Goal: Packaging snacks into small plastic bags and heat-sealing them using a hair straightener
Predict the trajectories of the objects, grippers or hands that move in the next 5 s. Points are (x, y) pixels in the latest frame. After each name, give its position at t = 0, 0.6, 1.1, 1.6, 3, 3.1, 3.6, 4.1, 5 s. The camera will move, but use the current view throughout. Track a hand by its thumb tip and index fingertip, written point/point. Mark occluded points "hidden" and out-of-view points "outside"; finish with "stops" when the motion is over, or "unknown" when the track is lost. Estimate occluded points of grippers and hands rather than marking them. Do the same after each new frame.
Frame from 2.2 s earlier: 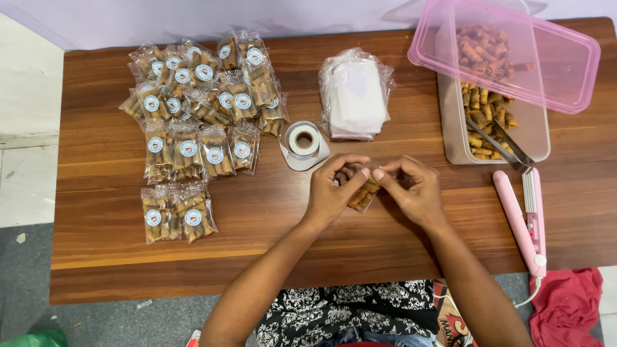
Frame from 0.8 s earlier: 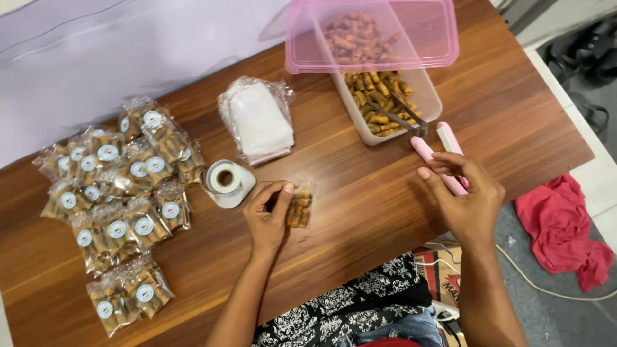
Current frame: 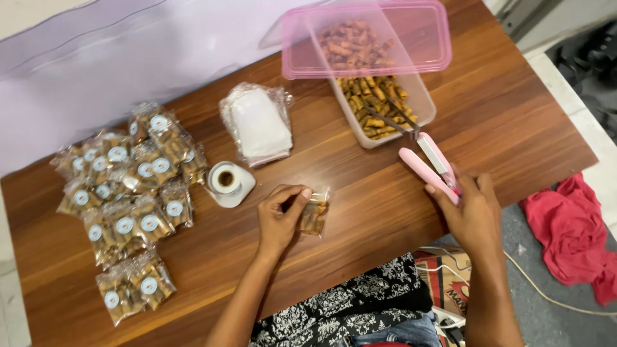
small clear bag of snack rolls: (314, 212) (281, 217) (280, 219) (280, 219) (274, 213) (272, 210) (259, 212) (276, 215) (270, 198)
pink hair straightener: (436, 175) (346, 199) (334, 199) (335, 200) (341, 183) (338, 182) (332, 191) (332, 191) (336, 173)
left hand: (309, 192)/(310, 189) (279, 197)/(279, 192) (279, 197)/(279, 190) (279, 198)/(280, 190) (265, 195)/(264, 194) (260, 193)/(260, 192) (258, 202)/(252, 201) (265, 206)/(265, 192) (268, 196)/(260, 185)
right hand: (429, 185)/(449, 163) (347, 220)/(343, 193) (332, 216)/(329, 194) (332, 213)/(330, 195) (338, 197)/(347, 165) (335, 200)/(342, 161) (266, 224)/(268, 201) (287, 216)/(293, 197) (328, 189)/(345, 160)

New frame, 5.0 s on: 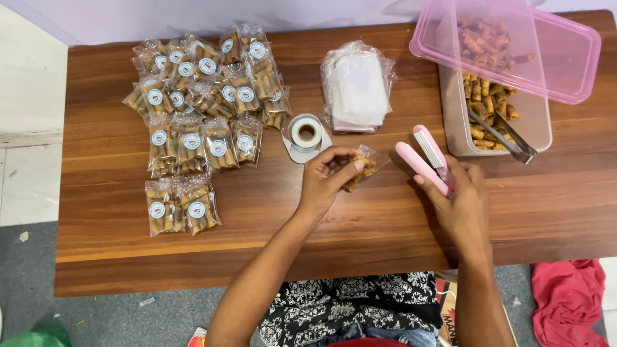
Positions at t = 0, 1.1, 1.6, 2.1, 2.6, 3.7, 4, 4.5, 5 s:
pink hair straightener: (429, 166) (396, 168) (396, 168) (407, 168) (395, 177) (395, 178) (421, 176) (487, 199) (509, 200)
left hand: (363, 164)/(356, 150) (361, 161)/(351, 147) (360, 160)/(351, 146) (356, 159)/(350, 143) (363, 168)/(352, 153) (363, 172)/(354, 157) (359, 171)/(351, 156) (358, 168)/(350, 158) (348, 157)/(346, 158)
right hand: (418, 179)/(443, 157) (393, 182)/(398, 161) (393, 183)/(398, 162) (407, 187)/(404, 158) (397, 189)/(395, 166) (395, 190)/(394, 168) (425, 203)/(429, 171) (482, 218)/(502, 191) (501, 218)/(526, 193)

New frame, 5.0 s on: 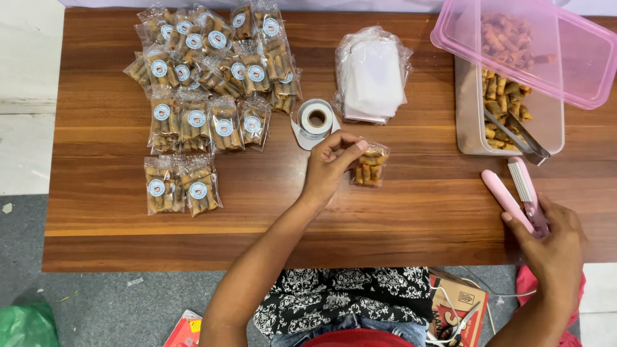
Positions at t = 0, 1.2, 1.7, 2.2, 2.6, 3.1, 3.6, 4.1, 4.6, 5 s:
small clear bag of snack rolls: (369, 165) (371, 158) (365, 172) stops
pink hair straightener: (518, 200) (529, 212) stops
roll of round label stickers: (316, 119) (316, 119) (316, 119) (318, 118) (321, 119) (326, 122) (332, 122) stops
round light blue sticker: hidden hidden hidden hidden hidden (327, 117) (338, 121) (338, 121) (338, 126) (357, 118)
left hand: (364, 146)/(362, 146) (374, 157)/(362, 145) (352, 146)/(349, 144) (337, 146)/(329, 135) (341, 142)/(338, 137) (333, 123)/(320, 119) (336, 133)/(329, 116) (330, 139)/(335, 110) (333, 140)/(335, 114) (342, 129)/(330, 114)
right hand: (509, 218)/(536, 194) (373, 175)/(380, 156) (371, 179)/(380, 160) (367, 166)/(376, 150) (356, 122)/(354, 114) (346, 139)/(350, 116) (338, 128)/(340, 108) (342, 126)/(339, 116) (345, 130)/(341, 122) (359, 124)/(362, 118)

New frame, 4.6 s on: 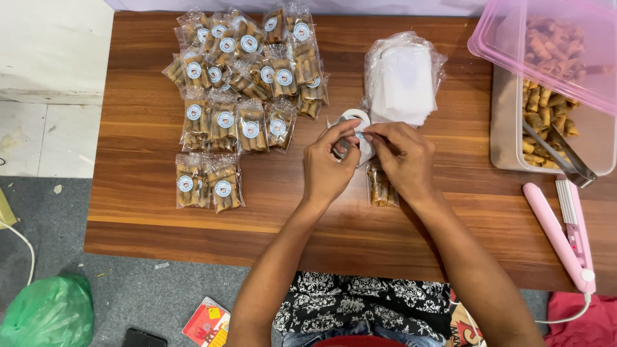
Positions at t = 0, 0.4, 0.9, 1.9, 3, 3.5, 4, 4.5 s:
small clear bag of snack rolls: (382, 185) (382, 185) (382, 185) (385, 183) (397, 146) stops
roll of round label stickers: (354, 128) (355, 128) (357, 122) (341, 114) stops
round light blue sticker: (362, 134) (381, 127) (395, 139) (408, 164) (402, 151) (398, 152) stops
left hand: (355, 147)/(359, 121) (365, 137)/(354, 122) (366, 137)/(358, 109) (393, 192)/(366, 179) (392, 149)/(385, 129) (390, 152)/(387, 131) (391, 152)/(388, 131) (394, 157)/(387, 131)
right hand: (368, 138)/(365, 130) (383, 133)/(386, 128) (400, 138)/(405, 130) (412, 161)/(416, 150) (407, 145)/(409, 138) (403, 145)/(404, 140) stops

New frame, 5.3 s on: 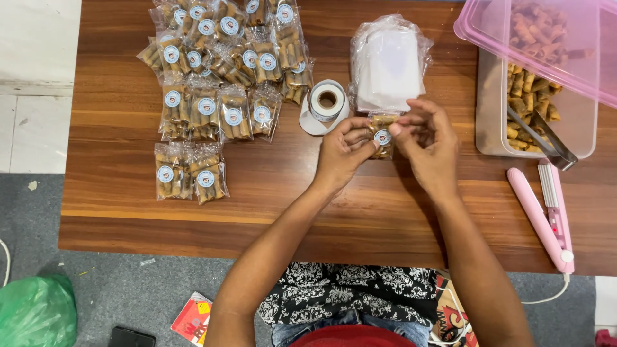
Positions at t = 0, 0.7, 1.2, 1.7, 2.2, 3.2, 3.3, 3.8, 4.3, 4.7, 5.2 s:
small clear bag of snack rolls: (382, 136) (378, 137) (383, 139) (380, 139) (377, 135) (383, 143) (383, 142) (382, 138) (381, 145) (378, 149) (386, 137)
round light blue sticker: (382, 138) (380, 138) (380, 143) (381, 142) (380, 134) (384, 144) (383, 144) (383, 138) (380, 149) (380, 154) (386, 138)
left hand: (380, 144)/(373, 119) (378, 132)/(372, 119) (377, 127)/(377, 120) (369, 123)/(372, 121) (362, 119)/(366, 117) (377, 133)/(376, 122) (376, 129)/(376, 120) (370, 128)/(371, 119) (382, 140)/(377, 126) (386, 141)/(382, 127) (384, 156)/(375, 120)
right hand: (393, 125)/(410, 101) (396, 128)/(408, 101) (380, 139)/(403, 106) (387, 133)/(401, 109) (384, 137)/(393, 122) (398, 127)/(401, 119) (381, 141)/(395, 120) (383, 140)/(396, 118) (386, 138)/(396, 122) (395, 131)/(396, 124) (393, 134)/(406, 119)

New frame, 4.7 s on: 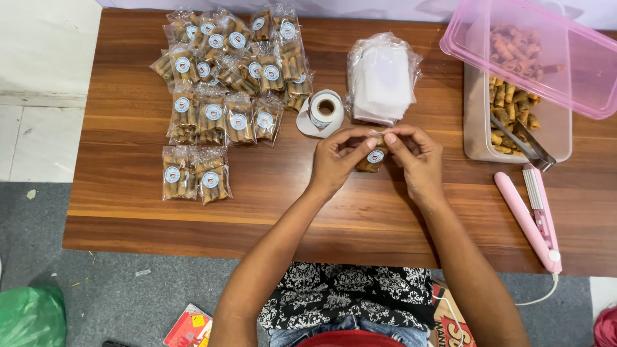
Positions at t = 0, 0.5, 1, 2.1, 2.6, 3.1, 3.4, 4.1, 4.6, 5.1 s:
small clear bag of snack rolls: (373, 151) (380, 141) (331, 153) (238, 171) stops
round light blue sticker: (375, 156) (380, 142) (333, 153) (238, 171) stops
empty clear plastic bag: hidden hidden hidden hidden hidden hidden hidden hidden (425, 78) (393, 146)
left hand: (379, 141)/(376, 129) (377, 155)/(369, 122) (322, 187)/(305, 158) (234, 206)/(233, 202) (350, 194)/(352, 191) (404, 152)/(409, 146) (380, 103)/(382, 97) (383, 105)/(387, 90) (388, 114)/(383, 104) (394, 131)/(392, 125)
right hand: (387, 133)/(389, 127) (386, 136)/(398, 123) (335, 164)/(345, 146) unknown

